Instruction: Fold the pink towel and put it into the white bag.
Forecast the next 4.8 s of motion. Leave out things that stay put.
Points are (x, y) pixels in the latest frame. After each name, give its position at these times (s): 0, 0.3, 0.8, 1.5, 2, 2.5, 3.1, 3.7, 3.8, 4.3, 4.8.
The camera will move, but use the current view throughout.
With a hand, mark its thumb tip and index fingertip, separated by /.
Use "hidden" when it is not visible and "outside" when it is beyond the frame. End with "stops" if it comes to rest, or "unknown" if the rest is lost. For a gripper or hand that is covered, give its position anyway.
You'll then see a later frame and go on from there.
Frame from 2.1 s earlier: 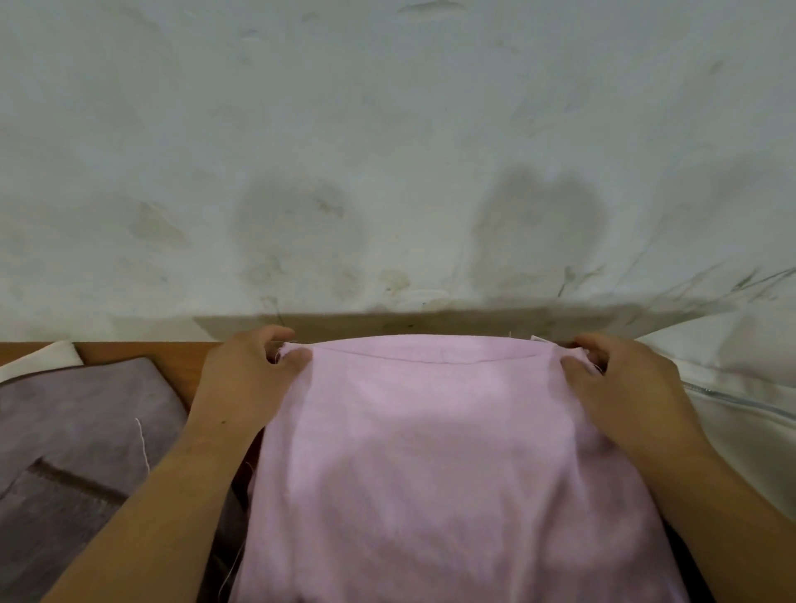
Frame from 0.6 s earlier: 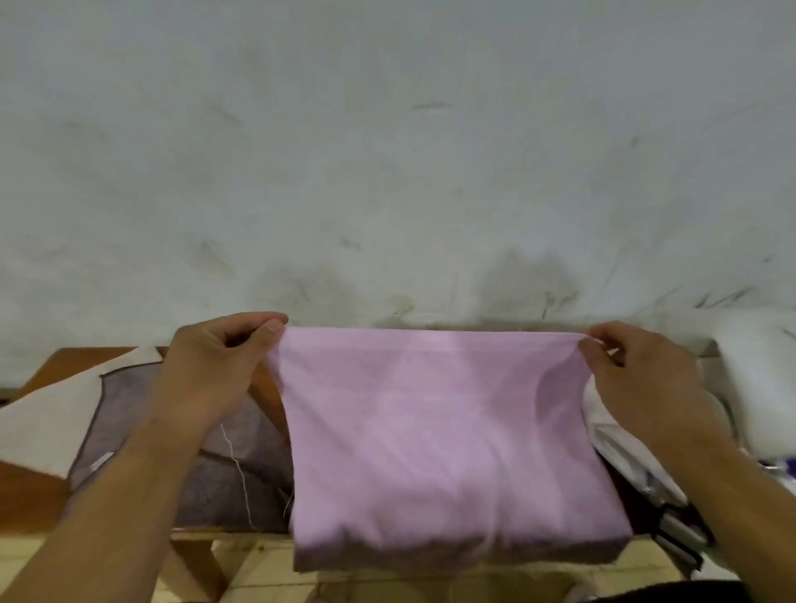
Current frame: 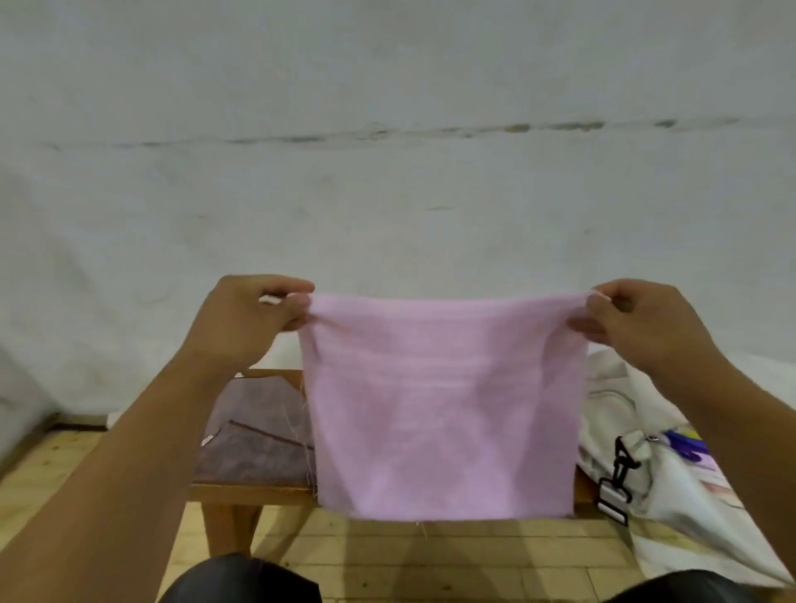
pink towel: (444, 408) (435, 254) (424, 443) (428, 459) (426, 429) (427, 432) (429, 431) (427, 428) (426, 426) (434, 423) (420, 424)
left hand: (306, 298)/(313, 288) (258, 169)/(264, 153) (307, 504)/(321, 486) (312, 477)/(319, 470) (333, 375)/(337, 378) (335, 386)/(339, 387) (412, 388)/(414, 387) (413, 382)/(411, 379) (409, 381)/(411, 369) (422, 413)/(406, 381) (451, 511)/(447, 457)
right hand: (591, 302)/(582, 310) (622, 162)/(608, 165) (569, 464)/(559, 469) (555, 473)/(547, 483) (511, 379)/(505, 382) (499, 382)/(497, 386) (471, 403)/(471, 381) (456, 414)/(467, 380) (457, 415)/(469, 380) (488, 421)/(518, 392) (511, 436)/(536, 447)

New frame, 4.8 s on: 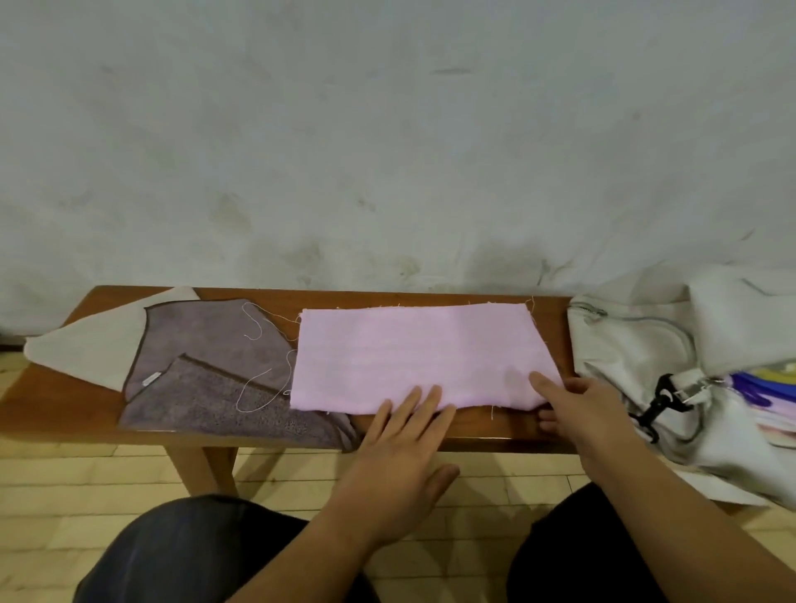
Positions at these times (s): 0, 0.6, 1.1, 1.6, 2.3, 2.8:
pink towel: (420, 357) (450, 355) (420, 354) (412, 345) (458, 372) (618, 394)
left hand: (461, 461)/(455, 397) (507, 438)/(494, 376) (365, 342)/(365, 335) (372, 355)/(367, 334) (406, 369)/(400, 328) (555, 352)/(557, 345)
right hand: (531, 372)/(555, 382) (570, 334)/(578, 326) (435, 338)/(438, 333) (388, 393)/(402, 376) (484, 343)/(482, 344) (683, 370)/(661, 341)

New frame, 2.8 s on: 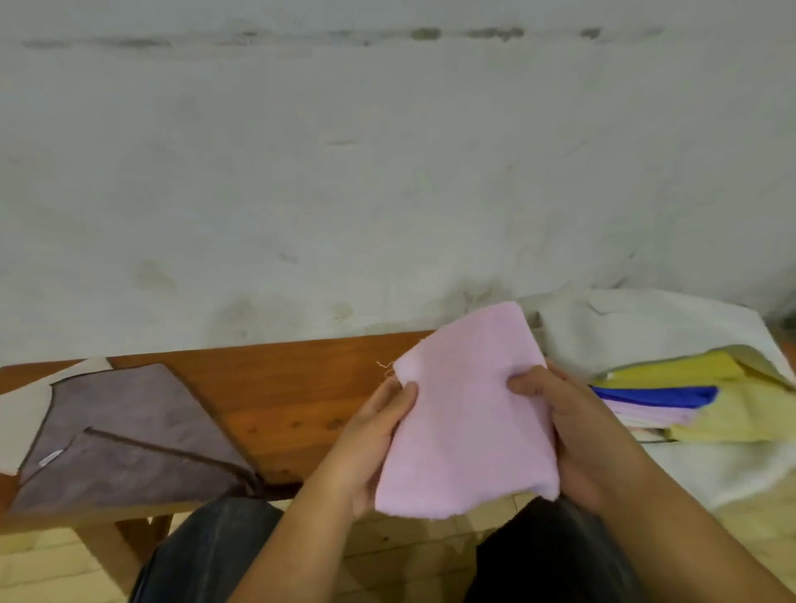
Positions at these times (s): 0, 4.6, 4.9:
pink towel: (468, 416) (752, 392) (752, 392)
left hand: (417, 385)/(427, 377) (733, 436)/(761, 409) (571, 474)/(589, 441)
right hand: (507, 389)/(493, 366) (741, 421)/(725, 408) (597, 437)/(587, 429)

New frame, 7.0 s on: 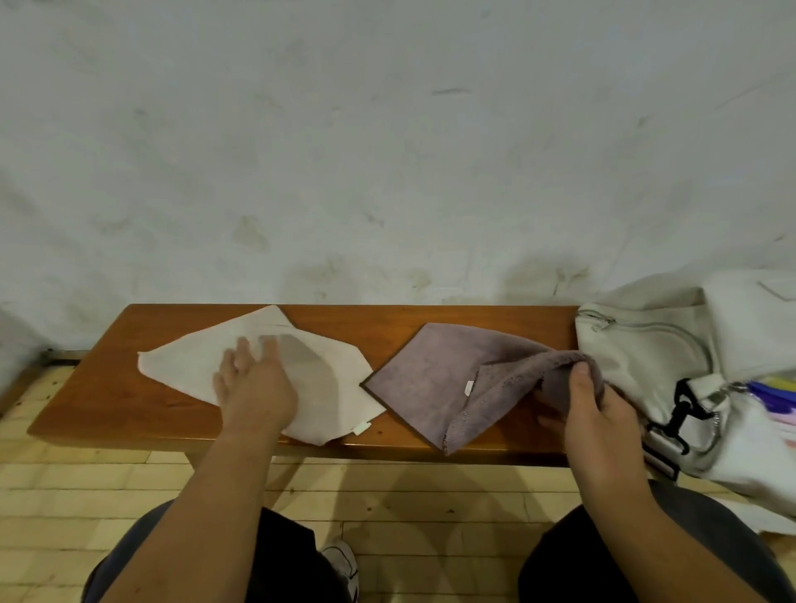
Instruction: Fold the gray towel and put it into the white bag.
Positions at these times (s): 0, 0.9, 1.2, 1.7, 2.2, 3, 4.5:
gray towel: (470, 379) (471, 379) (468, 378) (454, 199) (444, 374) (443, 385) (441, 397)
left hand: (277, 378)/(269, 334) (473, 396)/(454, 397) (430, 353)/(413, 353) (290, 122)/(312, 86) (333, 434)/(343, 447) (353, 326)/(351, 333) (432, 379)/(417, 337)
right hand: (582, 362)/(555, 367) (526, 398)/(519, 377) (577, 353)/(574, 348) (620, 142)/(599, 104) (584, 455)/(576, 451) (539, 335)/(539, 341) (451, 390)/(466, 344)

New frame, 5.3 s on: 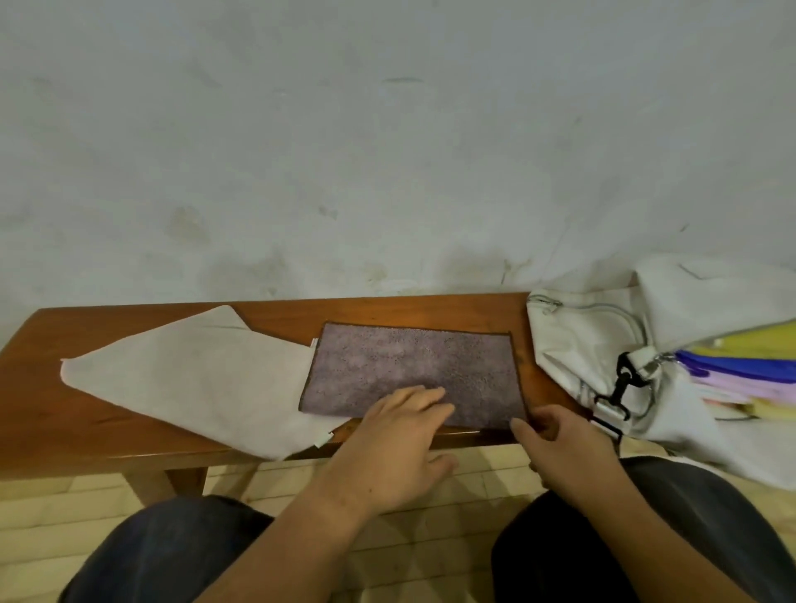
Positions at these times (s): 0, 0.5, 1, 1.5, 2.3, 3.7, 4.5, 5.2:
gray towel: (417, 370) (416, 376) (423, 369) (448, 365) (429, 359) (434, 361) (461, 378) (663, 441)
left hand: (459, 451)/(457, 392) (427, 444)/(426, 384) (438, 466)/(434, 394) (402, 381)/(405, 357) (390, 358)/(384, 351) (430, 374)/(415, 332) (449, 397)/(436, 338) (613, 403)/(598, 357)
right hand: (511, 417)/(525, 410) (506, 404)/(521, 411) (503, 356)/(504, 348) (508, 329)/(507, 330) (413, 401)/(408, 387) (442, 382)/(451, 340) (474, 354)/(470, 350) (703, 427)/(684, 398)

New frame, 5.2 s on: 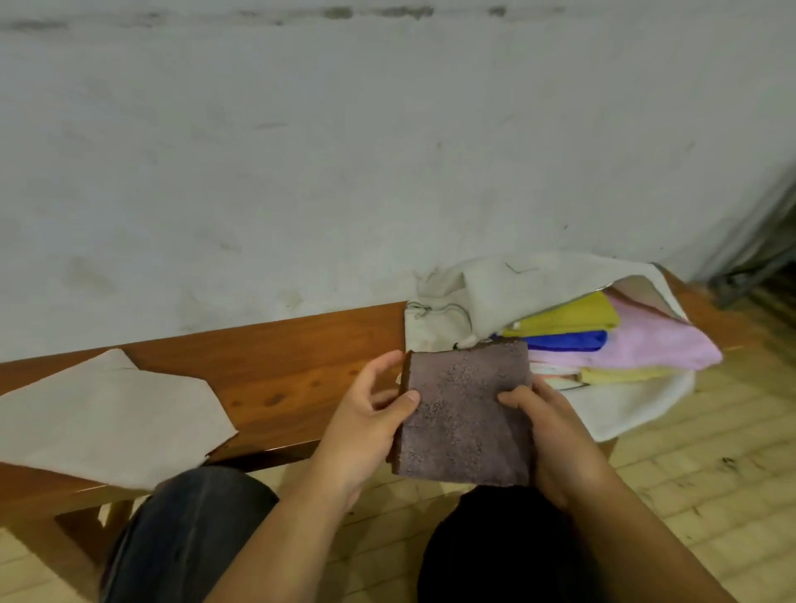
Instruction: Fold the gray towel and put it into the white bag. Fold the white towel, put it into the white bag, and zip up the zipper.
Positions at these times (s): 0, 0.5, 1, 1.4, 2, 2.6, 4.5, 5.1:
gray towel: (464, 414) (692, 393) (732, 341) (683, 348) (647, 310) (642, 312) (683, 315) (648, 325)
left hand: (419, 388)/(408, 351) (659, 370)/(646, 334) (709, 307)/(689, 319) (656, 334)/(637, 328) (621, 308)/(607, 304) (606, 306)/(597, 291) (594, 364)/(606, 320) (377, 405)/(387, 372)
right hand: (499, 398)/(486, 376) (692, 372)/(668, 359) (678, 306)/(649, 289) (658, 312)/(648, 286) (648, 295)/(635, 272) (642, 303)/(637, 276) (628, 308)/(609, 298) (427, 394)/(429, 389)

